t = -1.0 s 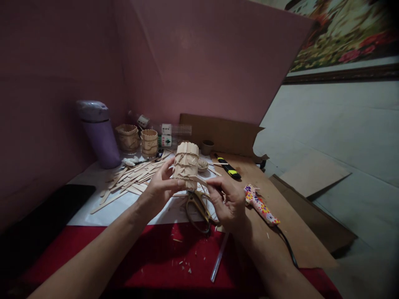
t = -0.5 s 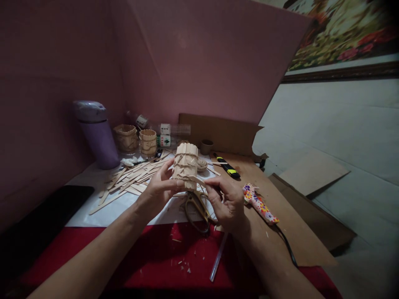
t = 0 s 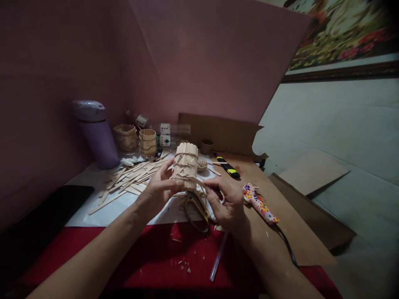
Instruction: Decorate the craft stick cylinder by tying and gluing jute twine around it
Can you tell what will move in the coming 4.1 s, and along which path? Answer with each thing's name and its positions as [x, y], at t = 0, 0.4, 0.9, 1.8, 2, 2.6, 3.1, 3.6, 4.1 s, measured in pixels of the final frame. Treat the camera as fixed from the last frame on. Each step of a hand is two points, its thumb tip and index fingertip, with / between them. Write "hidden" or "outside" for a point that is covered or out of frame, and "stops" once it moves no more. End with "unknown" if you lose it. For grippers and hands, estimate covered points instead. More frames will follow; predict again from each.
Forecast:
craft stick cylinder: [185, 167] [185, 167] [185, 167] [190, 171] [191, 173] [194, 177] stops
short piece of jute twine: [201, 182] [202, 181] [210, 174] [200, 183] [199, 185] [200, 186] [194, 189] stops
left hand: [185, 182]/[181, 159] [185, 181]/[183, 159] [183, 181]/[182, 158] [183, 183]/[188, 162] [183, 183]/[191, 164] [186, 186]/[193, 168] [187, 186]/[192, 167] [188, 187]/[192, 167] [187, 189]/[194, 169]
right hand: [208, 187]/[201, 188] [209, 187]/[203, 188] [215, 178]/[211, 177] [200, 182]/[202, 187] [200, 184]/[203, 188] [203, 185]/[203, 190] [201, 194]/[193, 192] [199, 193]/[192, 194] [199, 191]/[196, 192]

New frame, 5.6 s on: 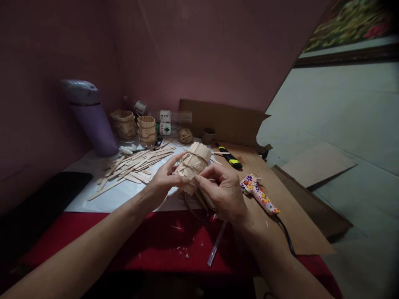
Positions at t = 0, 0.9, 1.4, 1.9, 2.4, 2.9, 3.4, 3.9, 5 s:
craft stick cylinder: [193, 167] [194, 168] [194, 168] [194, 167] [193, 167] [193, 168] [193, 168] [192, 164] [175, 154]
short piece of jute twine: [196, 176] [197, 174] [197, 174] [197, 175] [196, 175] [194, 175] [197, 174] [210, 168] [200, 168]
left hand: [189, 179]/[190, 154] [190, 184]/[194, 156] [189, 184]/[194, 157] [189, 184]/[196, 156] [190, 184]/[193, 155] [189, 183]/[193, 156] [189, 184]/[194, 157] [185, 178]/[193, 158] [167, 153]/[182, 154]
right hand: [196, 177]/[201, 183] [196, 174]/[203, 175] [194, 175]/[203, 173] [196, 173]/[206, 170] [195, 173]/[207, 169] [192, 175]/[206, 169] [195, 172]/[207, 167] [210, 158]/[209, 168] [202, 173]/[199, 170]

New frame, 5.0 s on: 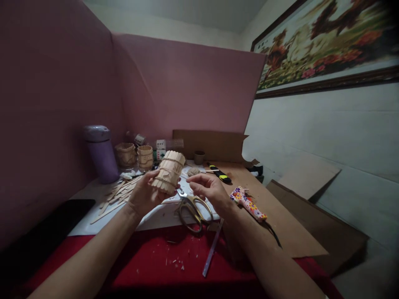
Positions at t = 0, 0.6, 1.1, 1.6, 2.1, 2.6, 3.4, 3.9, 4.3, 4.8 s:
craft stick cylinder: [169, 173] [164, 171] [166, 175] [173, 176] [177, 181] [179, 187] [177, 186] [176, 179] [175, 179] [172, 179]
short piece of jute twine: [188, 180] [193, 178] [194, 180] [195, 178] [190, 183] [193, 183] [194, 182] [194, 180] [190, 182] [187, 188]
left hand: [162, 172]/[175, 173] [155, 170]/[173, 172] [158, 172]/[174, 173] [172, 178]/[176, 172] [179, 183]/[181, 173] [179, 178]/[186, 182] [181, 188]/[186, 176] [186, 192]/[169, 162] [183, 192]/[168, 163] [179, 191]/[164, 164]
right hand: [189, 183]/[188, 183] [194, 179]/[193, 181] [195, 182]/[194, 188] [194, 181]/[195, 184] [191, 184]/[191, 188] [192, 184]/[192, 188] [194, 183]/[194, 186] [196, 182]/[195, 182] [192, 186]/[188, 187] [189, 193]/[187, 190]

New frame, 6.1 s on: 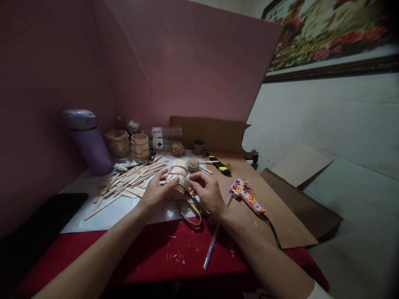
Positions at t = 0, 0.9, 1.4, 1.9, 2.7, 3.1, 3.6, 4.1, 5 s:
short piece of jute twine: [188, 179] [173, 169] [170, 170] [171, 169] [172, 170] [172, 171] [174, 171] [175, 171] [179, 170]
right hand: [189, 181]/[188, 181] [182, 175]/[176, 174] [178, 175]/[172, 178] [179, 170]/[175, 170] [177, 173]/[175, 172] [173, 178]/[172, 177] [176, 175]/[176, 176] [177, 176]/[176, 174] [184, 167]/[184, 169]

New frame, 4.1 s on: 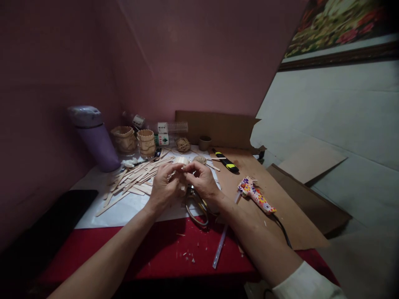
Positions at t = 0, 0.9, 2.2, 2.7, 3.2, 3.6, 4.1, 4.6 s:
left hand: [181, 174]/[185, 168] [181, 172]/[182, 174] [178, 169]/[180, 171] [180, 168]/[179, 171] [180, 164]/[179, 167] [177, 166]/[179, 167] [178, 170]/[178, 172] [178, 170]/[177, 173]
right hand: [185, 174]/[184, 172] [192, 165]/[192, 167] [185, 168]/[187, 170] [185, 167]/[184, 169] [183, 167]/[181, 169] [180, 169]/[177, 170] [185, 169]/[181, 171] [187, 169]/[182, 169]

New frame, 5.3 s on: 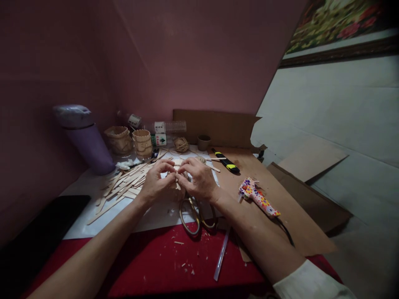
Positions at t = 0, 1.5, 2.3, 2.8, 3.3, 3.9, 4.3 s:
right hand: [177, 174]/[177, 175] [181, 171]/[177, 171] [184, 171]/[184, 173] stops

